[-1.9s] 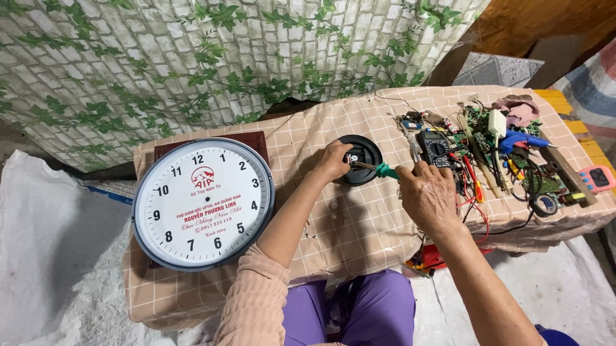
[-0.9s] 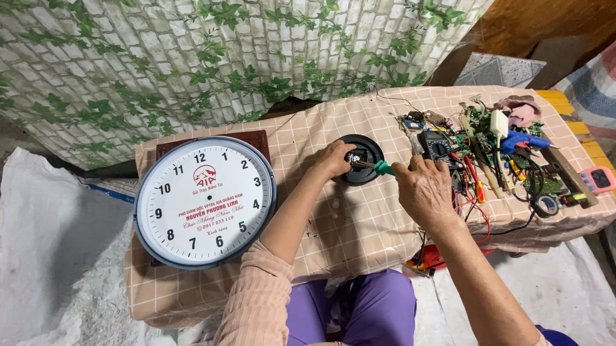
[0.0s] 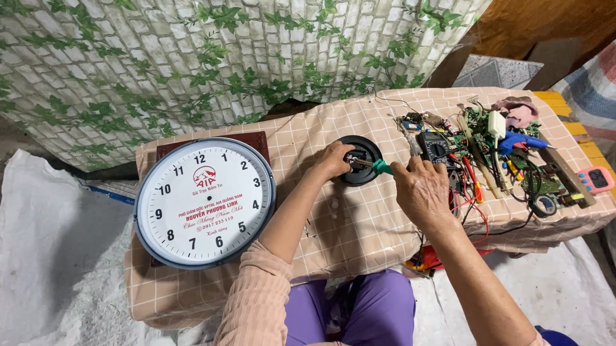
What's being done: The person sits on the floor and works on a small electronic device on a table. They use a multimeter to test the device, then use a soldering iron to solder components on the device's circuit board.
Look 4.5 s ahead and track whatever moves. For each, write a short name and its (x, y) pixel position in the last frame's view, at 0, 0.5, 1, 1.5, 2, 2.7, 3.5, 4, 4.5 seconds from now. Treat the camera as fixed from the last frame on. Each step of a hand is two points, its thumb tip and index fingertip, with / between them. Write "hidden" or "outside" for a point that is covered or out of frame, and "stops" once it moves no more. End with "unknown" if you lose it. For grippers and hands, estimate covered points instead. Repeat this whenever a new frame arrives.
green-handled soldering iron: (386, 168) (383, 169) (386, 168) (385, 168) (390, 165) (391, 166) (376, 151) (364, 145) (371, 143)
right hand: (397, 176)/(395, 168) (394, 177)/(391, 171) (397, 175)/(396, 169) (396, 176)/(393, 170) (402, 174)/(400, 165) (406, 172)/(400, 166) (394, 151)/(386, 153) (378, 140)/(374, 139) (383, 137)/(378, 137)

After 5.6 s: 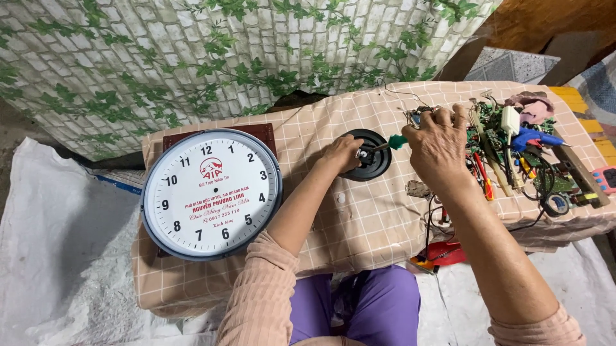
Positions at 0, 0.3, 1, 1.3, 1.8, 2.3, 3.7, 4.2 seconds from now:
green-handled soldering iron: (400, 141) (414, 156) (405, 171) (401, 168) stops
left hand: (360, 164)/(362, 146) (358, 162)/(359, 131) (348, 229)/(342, 208) (348, 229)/(342, 209) (350, 230)/(343, 206) (363, 167)/(352, 150) (362, 164)/(355, 147) (362, 164)/(355, 146)
right hand: (421, 140)/(410, 138) (437, 159)/(427, 151) (423, 181)/(416, 171) (417, 175)/(412, 168) stops

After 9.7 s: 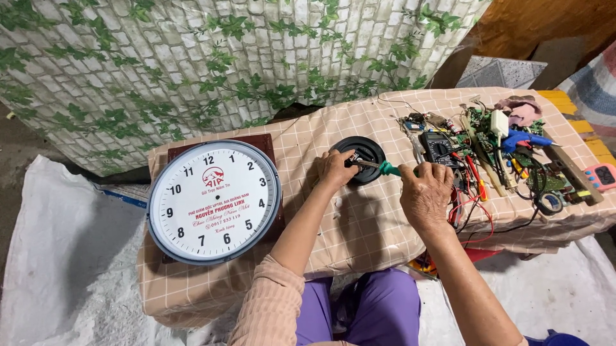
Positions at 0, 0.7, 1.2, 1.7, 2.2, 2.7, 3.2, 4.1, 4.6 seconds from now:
green-handled soldering iron: (392, 169) (393, 171) (392, 169) (390, 167) (410, 171) (511, 174) (493, 169) (487, 171) (487, 171)
left hand: (356, 167)/(354, 152) (356, 167)/(354, 152) (356, 167)/(353, 151) (358, 169)/(352, 152) (357, 175)/(348, 151) (336, 221)/(333, 198) (331, 229)/(327, 206) (335, 235)/(331, 213) (336, 237)/(330, 212)
right hand: (405, 177)/(403, 170) (406, 178)/(404, 171) (407, 178)/(402, 169) (404, 175)/(401, 169) (425, 185)/(424, 173) (516, 189)/(522, 181) (497, 182)/(501, 175) (460, 191)/(475, 177) (369, 225)/(371, 212)

